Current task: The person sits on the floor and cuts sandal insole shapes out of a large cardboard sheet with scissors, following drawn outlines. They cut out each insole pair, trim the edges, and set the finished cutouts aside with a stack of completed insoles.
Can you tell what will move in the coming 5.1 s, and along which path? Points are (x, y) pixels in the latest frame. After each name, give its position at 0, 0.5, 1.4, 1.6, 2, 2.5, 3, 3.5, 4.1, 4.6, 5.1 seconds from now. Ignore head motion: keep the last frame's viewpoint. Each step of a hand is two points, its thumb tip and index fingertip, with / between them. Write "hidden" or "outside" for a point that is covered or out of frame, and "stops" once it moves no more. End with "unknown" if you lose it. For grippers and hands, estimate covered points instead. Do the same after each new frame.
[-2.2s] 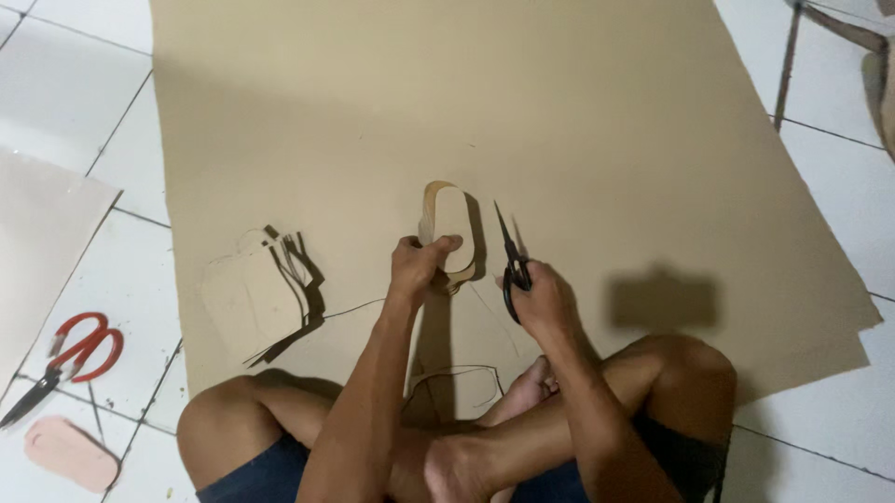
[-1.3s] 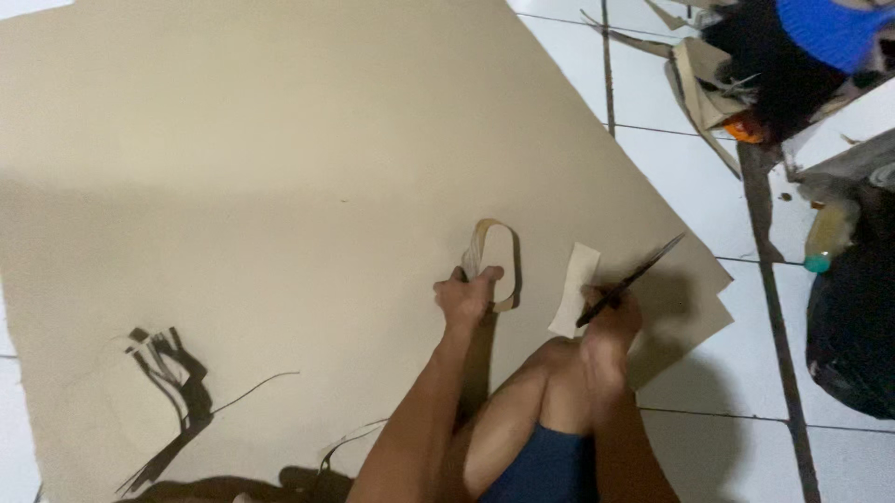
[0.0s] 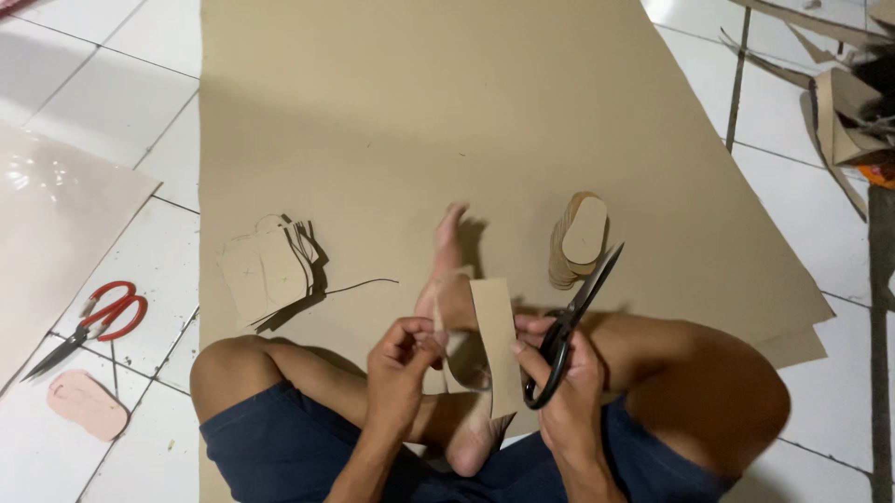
black scissors: (566, 324) (531, 342) (569, 261) (607, 286) (562, 244) (422, 336) (486, 320) (497, 313) (436, 347) (484, 368) (480, 381)
rectangular cardboard scrap: (496, 342) (487, 360) (492, 140) stops
thin curved cardboard trimming: (447, 314) (478, 332) (513, 155) stops
stack of marked cardboard squares: (267, 274) (267, 274) (285, 265) (296, 257) (240, 332) (242, 422) (185, 433) stops
cardboard insole piece marked with an X: hidden hidden hidden hidden hidden hidden (388, 299) (427, 334) (135, 436) (374, 249) (423, 267)
left hand: (438, 339)/(437, 330) (466, 364)/(481, 358) (274, 254)/(243, 276) (314, 253)/(286, 273) (254, 345)/(222, 348) (307, 412)/(216, 416) (396, 368)/(309, 312) (388, 350)/(399, 333) (171, 469)/(192, 448) (394, 306)/(415, 319) (428, 321)/(441, 353)
right hand: (517, 345)/(530, 328) (494, 365)/(507, 345) (543, 276)/(552, 265) (564, 283)/(572, 276) (515, 262)/(516, 256) (431, 368)/(433, 377) (454, 347)/(440, 353) (477, 338)/(463, 325) (432, 368)/(427, 378) (482, 386)/(458, 371) (464, 402)/(462, 376)

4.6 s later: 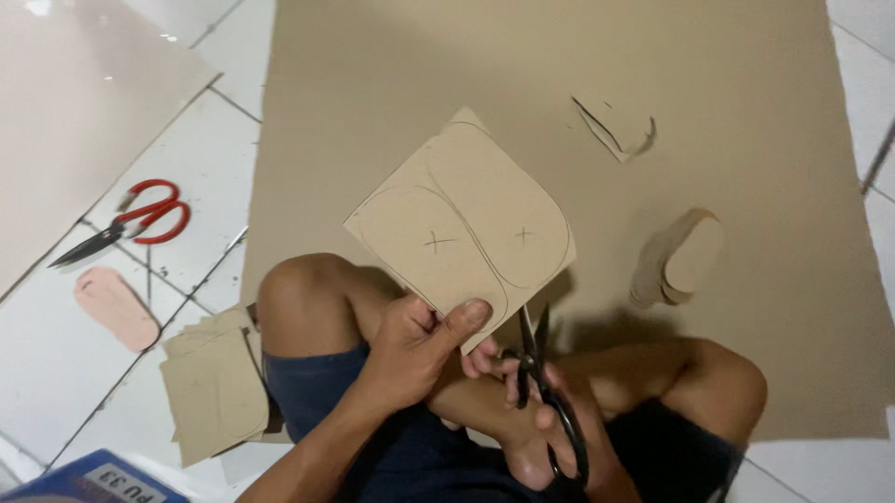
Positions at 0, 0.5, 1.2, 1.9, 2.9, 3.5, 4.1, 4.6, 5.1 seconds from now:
black scissors: (538, 380) (537, 397) (534, 403) (543, 414) (555, 400) (547, 409) (549, 415) stops
cardboard insole piece marked with an X: (464, 231) (512, 264) (515, 289) (519, 318) (522, 364) (514, 388) (509, 410) (478, 418) (461, 423)
left hand: (476, 305)/(489, 319) (508, 329)/(510, 363) (502, 315)/(510, 337) (508, 350)/(507, 395) (505, 327)/(519, 341) (512, 339)/(503, 382) (517, 356)/(520, 377) (504, 365)/(502, 384) (499, 372)/(504, 390)
right hand: (539, 403)/(505, 370) (525, 423)/(512, 380) (513, 418)/(512, 414) (514, 422)/(514, 419) (529, 416)/(523, 395) (520, 424)/(516, 397) (525, 421)/(515, 400) (520, 429)/(514, 424) (527, 451)/(518, 433)

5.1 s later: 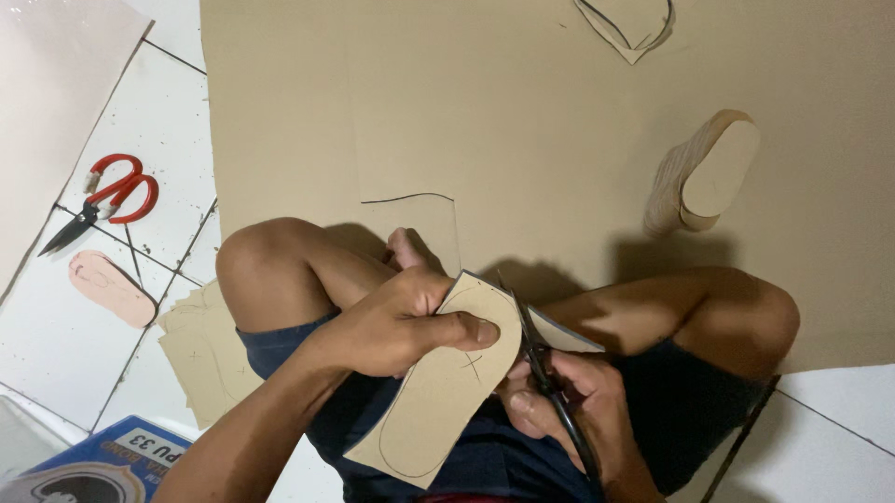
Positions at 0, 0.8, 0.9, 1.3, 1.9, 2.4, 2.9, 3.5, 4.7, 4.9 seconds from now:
black scissors: (540, 369) (537, 352) (539, 348) (545, 356) (540, 361) (541, 369) (539, 372) (543, 379) (543, 405) (548, 414)
cardboard insole piece marked with an X: (443, 383) (430, 305) (436, 311) (437, 337) (429, 332) (428, 321) (432, 312) (449, 295) (476, 331) (481, 338)
left hand: (480, 330)/(489, 346) (476, 297)/(485, 277) (478, 297)/(490, 276) (489, 318)/(515, 309) (480, 323)/(497, 310) (475, 324)/(479, 299) (473, 327)/(470, 303) (442, 293)/(461, 278) (482, 322)/(482, 348) (484, 322)/(489, 347)
right hand: (520, 402)/(512, 384) (513, 378)/(506, 354) (519, 385)/(508, 345) (523, 393)/(507, 345) (528, 395)/(515, 381) (525, 408)/(513, 378) (534, 419)/(523, 377) (532, 416)/(517, 374) (509, 406)/(505, 364) (502, 402)/(505, 385)

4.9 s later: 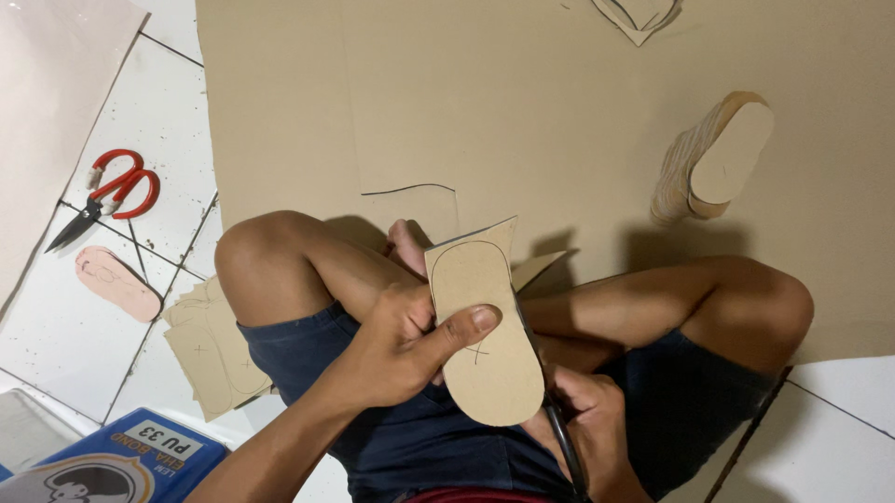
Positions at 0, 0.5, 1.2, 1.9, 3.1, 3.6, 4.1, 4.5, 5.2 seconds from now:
black scissors: (552, 405) (564, 423) (558, 394) (546, 390) (537, 356) (538, 367) (541, 372) (537, 376) (535, 381)
cardboard insole piece marked with an X: (482, 330) (498, 351) (512, 391) (474, 406) (433, 331) (428, 338) (428, 334) (421, 312) (425, 298)
left hand: (485, 315)/(491, 339) (487, 312)/(511, 305) (502, 335)/(526, 329) (495, 347)/(515, 352) (484, 303)/(508, 295) (477, 324)/(499, 299) (481, 329)/(483, 313) (477, 324)/(470, 314) (473, 332)/(474, 337)
right hand: (506, 394)/(510, 377) (520, 392)/(517, 377) (530, 385)/(521, 364) (517, 398)/(506, 361) (519, 385)/(506, 342) (526, 406)/(517, 387) (527, 410)/(515, 375) (522, 414)/(521, 387) (519, 428)/(512, 393)

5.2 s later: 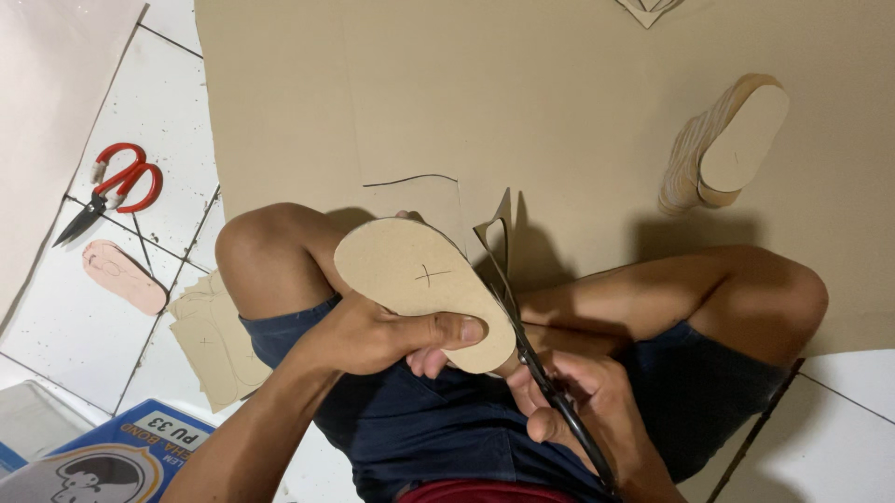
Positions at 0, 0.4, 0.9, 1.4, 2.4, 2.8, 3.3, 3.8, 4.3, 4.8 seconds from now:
black scissors: (538, 374) (552, 358) (579, 328) (565, 365) (616, 314) (623, 314) (641, 312) (750, 191) (565, 341) (555, 370)
cardboard insole piece marked with an X: (425, 291) (430, 275) (506, 295) (515, 305) (566, 279) (566, 276) (577, 270) (562, 190) (545, 99) (545, 99)
outlined cardboard piece with trailing strip: hidden (510, 211) (510, 211) (510, 211) (510, 211) (519, 223) (500, 227) (408, 250) hidden hidden
left hand: (474, 325)/(475, 330) (482, 300)/(471, 308) (485, 277)/(503, 261) (499, 291)/(517, 273) (513, 224)/(506, 196) (497, 206)/(498, 160) (506, 175)/(504, 163) (449, 204)/(446, 185) (470, 219)/(480, 193) (489, 279)/(501, 293)
right hand: (522, 421)/(515, 386) (530, 386)/(523, 377) (542, 348)/(550, 350) (533, 355)/(529, 333) (567, 310)/(579, 316) (571, 316)/(580, 301) (588, 312)/(589, 294) (689, 192)/(681, 181) (514, 319)/(507, 314) (517, 344)/(514, 313)

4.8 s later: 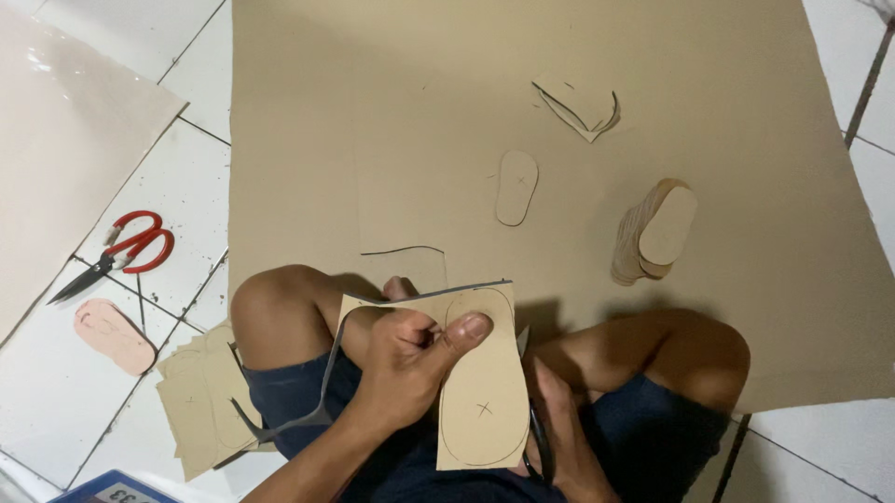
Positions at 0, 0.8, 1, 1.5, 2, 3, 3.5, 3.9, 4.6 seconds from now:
black scissors: (536, 419) (526, 412) (522, 400) (528, 394) (522, 393) (514, 397) (521, 385) (521, 390) (518, 395)
outlined cardboard piece with trailing strip: (478, 374) (473, 378) (474, 351) (483, 353) (467, 377) (422, 385) (415, 333) (423, 339) (421, 328)
left hand: (476, 325)/(486, 341) (469, 325)/(479, 343) (469, 302)/(478, 317) (480, 303)/(482, 324) (475, 330)/(481, 348) (466, 355)/(404, 361) (479, 344)/(470, 313) (468, 337)/(477, 317) (466, 341)/(470, 335)
right hand: (500, 394)/(496, 367) (497, 405)/(496, 404) (497, 385)/(497, 384) (503, 378)/(500, 371) (499, 396)/(495, 395) (495, 428)/(497, 419) (502, 405)/(493, 388) (513, 415)/(487, 386) (512, 428)/(500, 409)

